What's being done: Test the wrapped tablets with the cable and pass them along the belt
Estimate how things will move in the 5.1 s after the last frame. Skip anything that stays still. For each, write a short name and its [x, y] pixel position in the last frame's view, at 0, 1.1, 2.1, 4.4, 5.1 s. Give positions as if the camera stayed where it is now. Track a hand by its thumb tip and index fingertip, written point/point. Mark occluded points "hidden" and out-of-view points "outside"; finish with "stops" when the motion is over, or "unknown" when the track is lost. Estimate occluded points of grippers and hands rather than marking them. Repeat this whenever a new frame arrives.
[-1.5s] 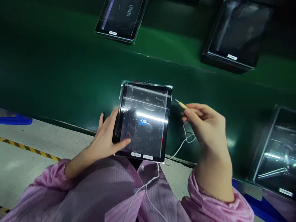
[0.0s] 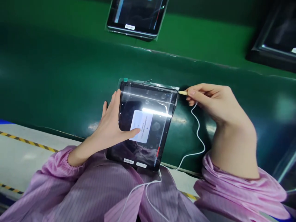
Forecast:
right hand: [183, 91]/[183, 95] [184, 91]/[183, 95] [188, 96]/[185, 94] unknown

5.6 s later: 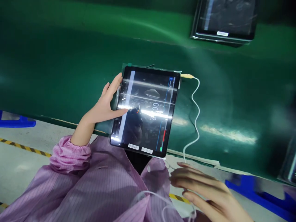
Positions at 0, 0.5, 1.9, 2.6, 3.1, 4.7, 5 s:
wrapped tablet with two labels: [145, 111] [143, 111] [148, 108] [149, 108] [166, 86] outside outside
white earphone cable with yellow plug: [185, 151] [186, 160] [188, 152] [186, 152] [188, 137] hidden [190, 156]
wrapped tablet with one label: hidden hidden hidden hidden hidden [149, 107] [135, 112]
left hand: [128, 113]/[122, 73] [127, 105]/[119, 72] [126, 145]/[115, 110] [128, 147]/[114, 111] [133, 124]/[125, 95] [133, 96]/[133, 107] [108, 94]/[110, 98]
right hand: [184, 198]/[174, 193] [204, 164]/[190, 160] [179, 79]/[174, 80] [175, 79]/[173, 81] [284, 27]/[261, 38] unknown

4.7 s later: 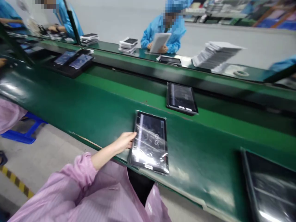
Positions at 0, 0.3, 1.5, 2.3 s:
white earphone cable with yellow plug: hidden [181, 189] [169, 153] [173, 183]
wrapped tablet with one label: [150, 142] [140, 144] [142, 148] [141, 143]
left hand: [140, 131]/[139, 140] [125, 127]/[125, 130] [130, 122]/[134, 119] [133, 130]/[133, 114]

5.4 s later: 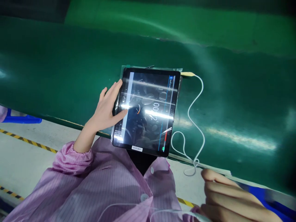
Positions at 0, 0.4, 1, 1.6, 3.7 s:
white earphone cable with yellow plug: hidden [202, 160] [186, 158] [190, 157] hidden
wrapped tablet with one label: [146, 112] [147, 114] [142, 122] [148, 116] [201, 78]
left hand: [128, 111]/[124, 80] [129, 108]/[123, 79] [127, 127]/[117, 96] [127, 145]/[119, 112] [155, 116]/[148, 69]

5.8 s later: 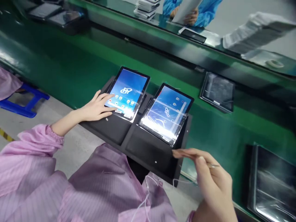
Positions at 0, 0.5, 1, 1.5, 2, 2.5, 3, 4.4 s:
white earphone cable with yellow plug: [160, 184] [157, 175] [143, 177] [157, 174] [149, 169] [161, 157] [171, 147] [158, 135]
black foam tray: [136, 125] [136, 125] [136, 125] [136, 125] [134, 125] [137, 126] [143, 128] [144, 132]
wrapped tablet with lit screen: [127, 93] [127, 93] [127, 93] [127, 93] [127, 91] [128, 93] [132, 95] [131, 100]
tablet with loose plastic wrap: [166, 113] [166, 113] [166, 113] [166, 113] [166, 113] [171, 111] [174, 114] [175, 118]
left hand: [110, 111]/[116, 107] [107, 97]/[110, 90] [106, 105]/[112, 100] [104, 102]/[109, 90] [103, 97]/[103, 87] [105, 97]/[103, 89] [115, 92]/[114, 84] [125, 76]/[127, 72]
right hand: [192, 150]/[180, 148] [157, 133]/[153, 132] [163, 143]/[158, 140] [178, 143]/[172, 145] [165, 138]/[161, 141] unknown

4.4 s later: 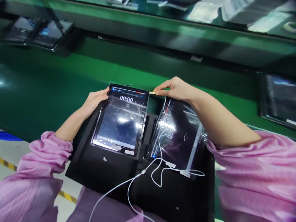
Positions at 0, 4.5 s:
wrapped tablet with lit screen: [122, 120] [134, 123]
left hand: [109, 95]/[111, 87] [125, 144]/[114, 111]

